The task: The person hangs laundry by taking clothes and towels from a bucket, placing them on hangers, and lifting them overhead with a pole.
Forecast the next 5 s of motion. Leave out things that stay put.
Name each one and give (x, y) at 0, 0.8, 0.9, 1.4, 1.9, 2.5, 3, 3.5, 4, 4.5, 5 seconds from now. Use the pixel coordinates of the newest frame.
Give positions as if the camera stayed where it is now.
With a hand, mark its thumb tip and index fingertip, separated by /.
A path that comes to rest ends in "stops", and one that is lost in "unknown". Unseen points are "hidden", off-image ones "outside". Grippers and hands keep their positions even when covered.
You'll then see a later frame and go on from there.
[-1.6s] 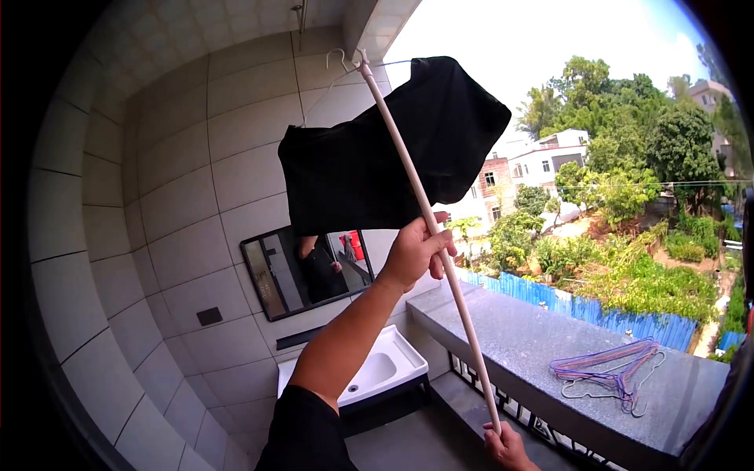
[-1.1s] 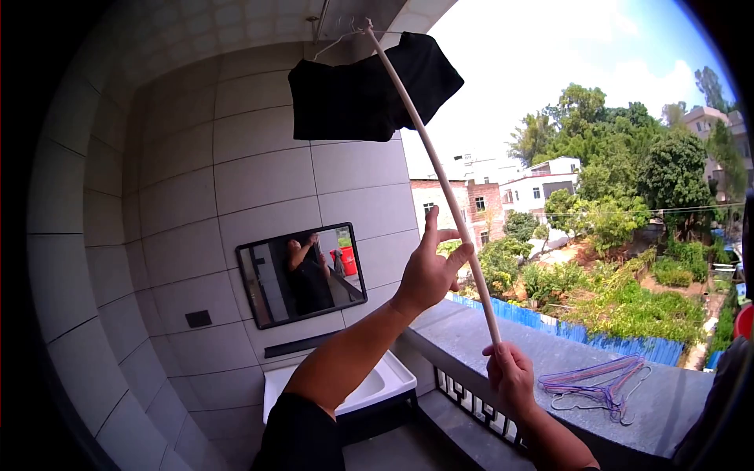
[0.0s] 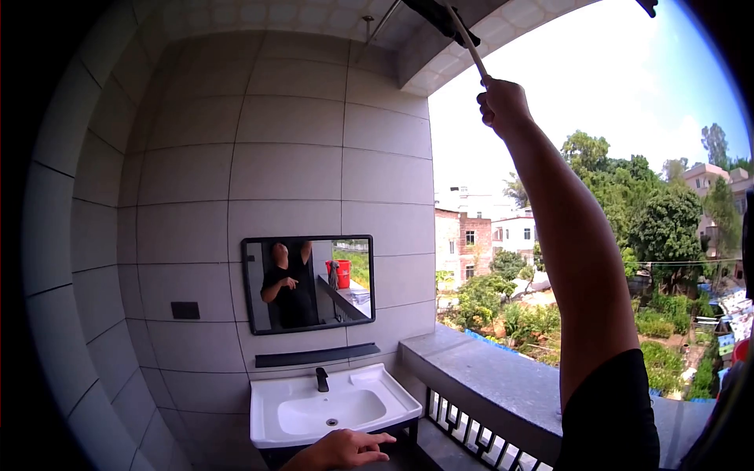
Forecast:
white clothes pole: (474, 52) (452, 69) (444, 66) (465, 134) (548, 358) (543, 376) (525, 392) (517, 396) (519, 406) stops
black shorts on white hanger: (442, 19) (388, 55) (386, 58) hidden hidden hidden hidden hidden hidden hidden hidden
gray-brown T-shirt: hidden hidden hidden hidden hidden hidden hidden hidden (734, 329) outside outside
left hand: (383, 458)/(395, 441) (349, 459)/(354, 448) (347, 462)/(351, 449) outside/(359, 470) outside (549, 426)/(544, 418) (497, 429)/(495, 422) (487, 426)/(485, 418) (557, 427)/(555, 416) (570, 445)/(581, 444) (501, 439)/(507, 435)
right hand: (485, 80)/(478, 83) (463, 89)/(467, 97) (460, 94)/(464, 101) (481, 195)/(474, 195) (540, 458)/(540, 460) (658, 428)/(666, 417) unknown

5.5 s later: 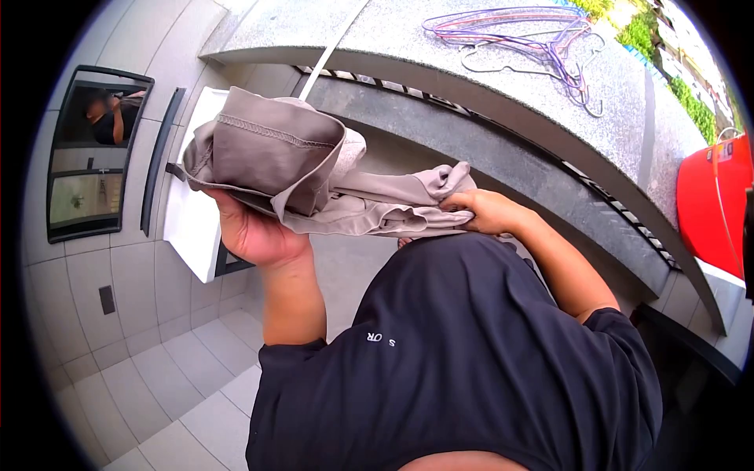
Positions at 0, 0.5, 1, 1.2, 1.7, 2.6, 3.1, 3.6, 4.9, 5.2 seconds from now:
gray-brown T-shirt: (306, 171) (206, 185) (283, 215) (377, 195) (389, 165) (383, 171) (425, 155) (453, 201) (408, 192) (386, 207)
left hand: (200, 192)/(216, 136) (113, 241)/(104, 124) (155, 217)/(154, 187) (304, 201)/(298, 182) (356, 166)/(376, 153) (332, 161)/(364, 137) (330, 178)/(341, 165) (420, 210)/(428, 182) (313, 175)/(318, 154) (339, 181)/(342, 163)
right hand: (463, 224)/(448, 202) (459, 214)/(458, 197) (422, 191)/(405, 187) (426, 140)/(410, 148) (382, 101)/(379, 86) (430, 180)/(427, 173) (496, 108)/(488, 108) (435, 278)/(429, 268) (528, 119)/(529, 111) (574, 79)/(587, 85)

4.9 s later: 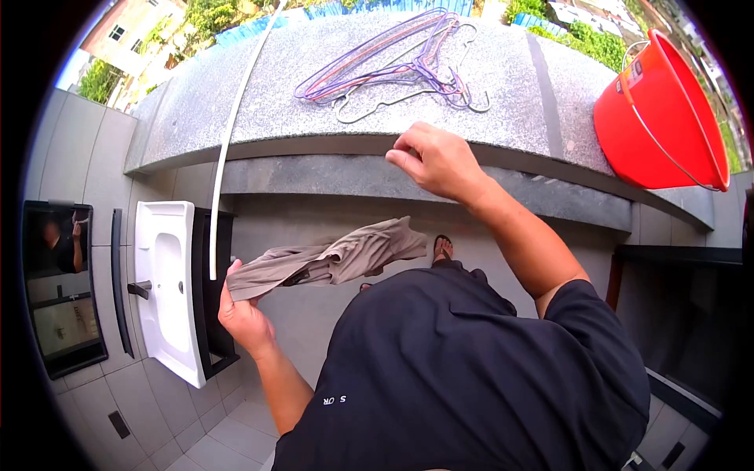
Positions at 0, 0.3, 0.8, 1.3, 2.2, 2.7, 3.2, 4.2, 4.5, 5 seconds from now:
gray-brown T-shirt: (332, 259) (317, 282) (322, 276) (334, 264) (332, 272) (337, 268) (347, 273) (329, 279) (291, 275) (245, 241)
purple wire hanger: hidden hidden (387, 64) (388, 67) (361, 72) (505, 96) (512, 92) stops
purple wire hanger: hidden hidden hidden hidden (383, 63) (383, 63) (383, 63) (388, 97) (330, 160) (199, 206)
left hand: (239, 282)/(236, 261) (260, 280)/(258, 263) (276, 284)/(278, 261) (286, 279)/(289, 255) (292, 279)/(296, 257) (290, 279)/(295, 258) (304, 267)/(308, 250) (291, 272)/(293, 257) (235, 251)/(235, 229) (159, 201)/(172, 168)
right hand: (401, 157)/(401, 147) (448, 84)/(465, 84) (456, 74)/(453, 74) (455, 85)/(453, 88) (452, 81)/(447, 84) (575, 101)/(569, 103) (457, 76)/(472, 77) (431, 37)/(404, 40) (335, 118)/(332, 136) (275, 171)/(240, 192)

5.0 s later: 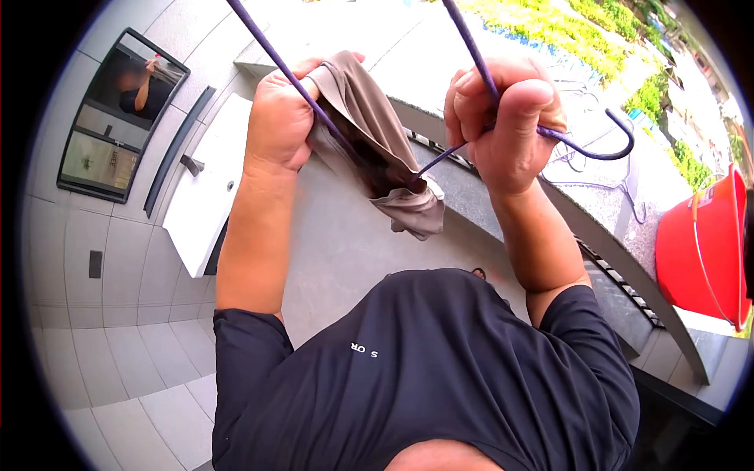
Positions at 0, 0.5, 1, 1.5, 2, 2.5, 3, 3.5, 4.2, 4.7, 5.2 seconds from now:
gray-brown T-shirt: (375, 147) (387, 189) (419, 198) (430, 188) (396, 174) (412, 223) (436, 208) (397, 198) (365, 191) (330, 217) (319, 219)
purple wire hanger: (406, 82) (404, 178) (500, 208) (542, 213) (561, 204) (477, 207) (426, 160) (347, 167) (299, 146) (320, 167) (317, 164)
left hand: (326, 71)/(351, 57) (307, 131)/(319, 116) (355, 189)/(347, 134) (336, 153)/(339, 141) (258, 140)/(252, 134) (376, 191)/(376, 151) (349, 183)/(346, 168) (297, 188)/(289, 180) (252, 188)/(247, 179) (271, 206)/(262, 191) (259, 212)/(251, 200)
right hand: (514, 90)/(453, 92) (425, 193)/(456, 199) (493, 198)/(498, 206) (541, 212)/(547, 217) (554, 200)/(559, 207) (487, 210)/(503, 211) (516, 182)/(530, 169) (525, 173)/(536, 148) (471, 145)/(467, 129) (403, 174)/(409, 163) (390, 164)/(388, 154)

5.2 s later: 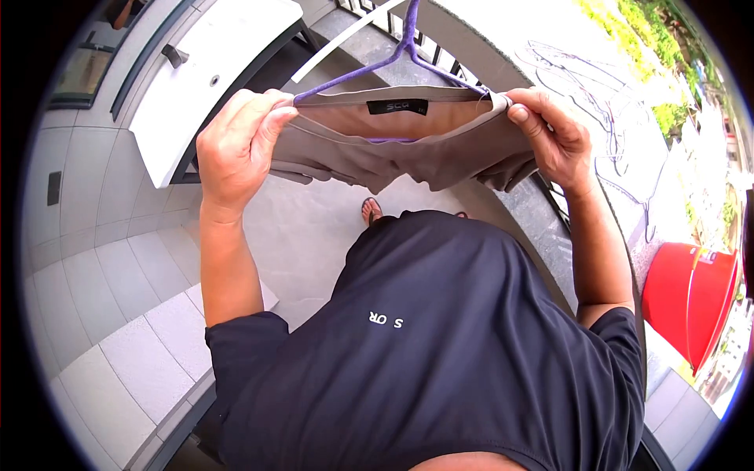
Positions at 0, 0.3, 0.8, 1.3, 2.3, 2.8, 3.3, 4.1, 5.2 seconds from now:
white clothes pole: (351, 31) (351, 31) (351, 31) (351, 31) (351, 31) outside outside hidden hidden
gray-brown T-shirt: (395, 144) (358, 127) (307, 98) (211, 27) (168, 53) (129, 201) (115, 162) hidden hidden
purple wire hanger: (403, 65) (361, 21) (267, 26) (116, 26) hidden hidden hidden hidden hidden
left hand: (290, 112)/(282, 92) (253, 82)/(243, 76) (149, 68)/(145, 60) unknown
right hand: (513, 108)/(511, 94) (496, 74)/(499, 55) outside (323, 88)/(355, 69) (397, 63)/(410, 70) (350, 3)/(350, 18) (450, 80)/(446, 90) (492, 140)/(501, 153) (631, 120)/(615, 43)

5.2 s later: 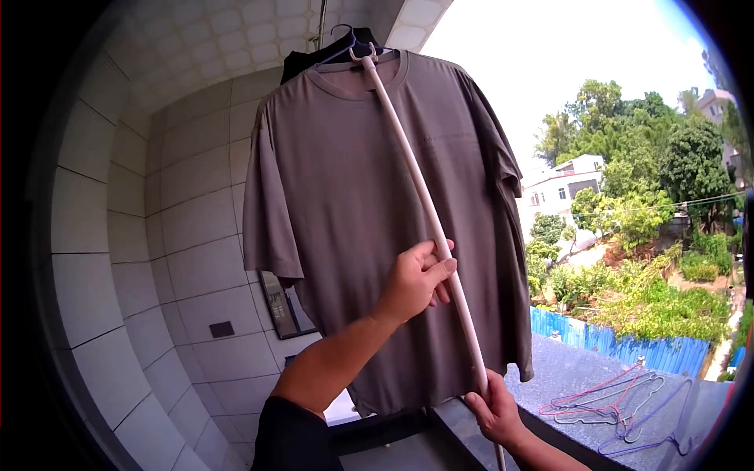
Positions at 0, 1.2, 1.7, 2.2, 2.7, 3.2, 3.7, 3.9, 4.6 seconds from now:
white clothes pole: (443, 250) (399, 42) (378, 65) (551, 256) (545, 335) (518, 366) (525, 357) (538, 361) (538, 361)
gray-brown T-shirt: (383, 230) (373, 77) (327, 101) (327, 101) hidden hidden hidden hidden hidden
left hand: (454, 258)/(454, 248) (346, 401)/(347, 391) (357, 396)/(360, 385) (427, 432)/(433, 422) (522, 421)/(526, 414) (476, 411)/(477, 415) (481, 401)/(476, 388) (543, 387)/(543, 370) unknown
right hand: (472, 395)/(476, 383) (400, 80)/(407, 88) (411, 125)/(413, 127) (502, 370)/(502, 375) (502, 452)/(509, 450) unknown

